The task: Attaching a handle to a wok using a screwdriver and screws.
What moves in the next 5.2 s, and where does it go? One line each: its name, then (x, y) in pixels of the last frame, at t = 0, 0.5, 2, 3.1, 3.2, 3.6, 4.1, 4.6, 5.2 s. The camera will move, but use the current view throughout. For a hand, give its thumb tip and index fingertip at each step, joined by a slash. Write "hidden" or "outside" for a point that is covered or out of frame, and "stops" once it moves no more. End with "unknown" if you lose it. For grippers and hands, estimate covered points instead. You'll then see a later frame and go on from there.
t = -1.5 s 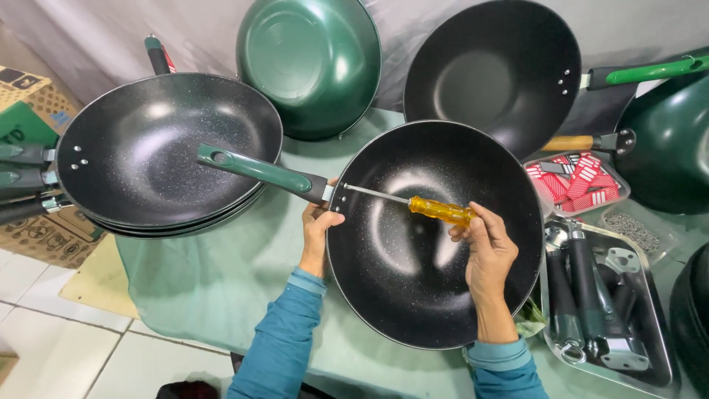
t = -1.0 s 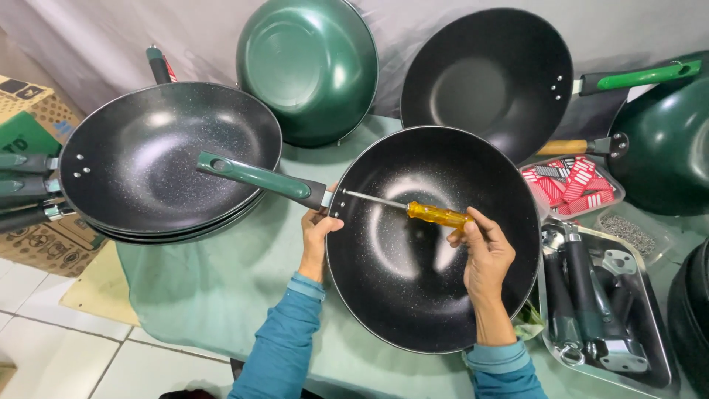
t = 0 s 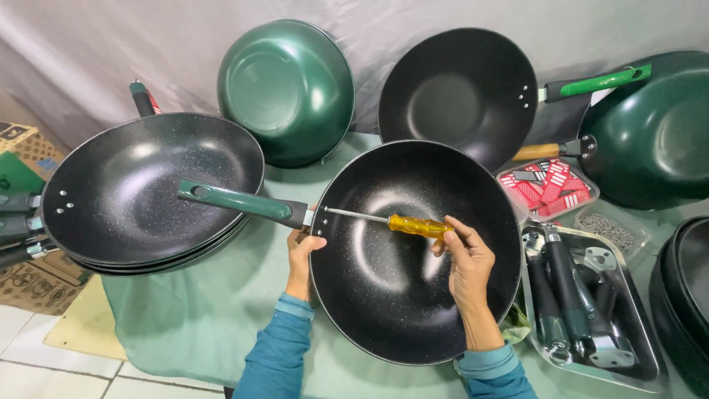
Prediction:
left hand: (331, 240)/(328, 222) (329, 240)/(326, 220) (329, 244)/(327, 216) (326, 234)/(316, 216) stops

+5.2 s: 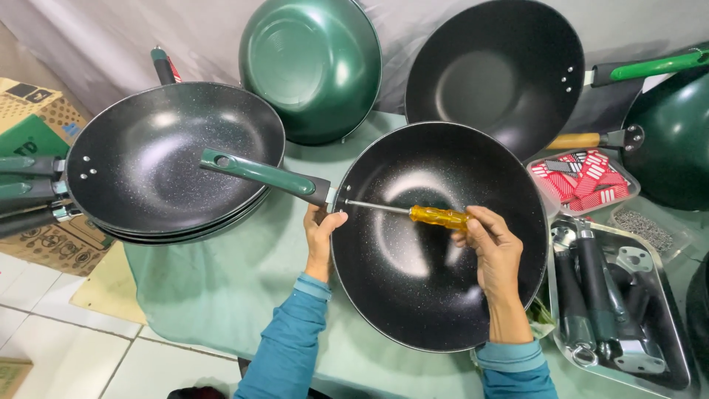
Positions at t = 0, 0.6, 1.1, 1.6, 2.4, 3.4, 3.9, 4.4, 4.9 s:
left hand: (346, 215)/(335, 192) (345, 216)/(334, 193) (345, 216)/(334, 192) (347, 215)/(336, 188) (330, 209)/(335, 203) (339, 202)/(341, 201) (343, 201)/(343, 200) (343, 201)/(343, 204) (340, 196)/(344, 201)

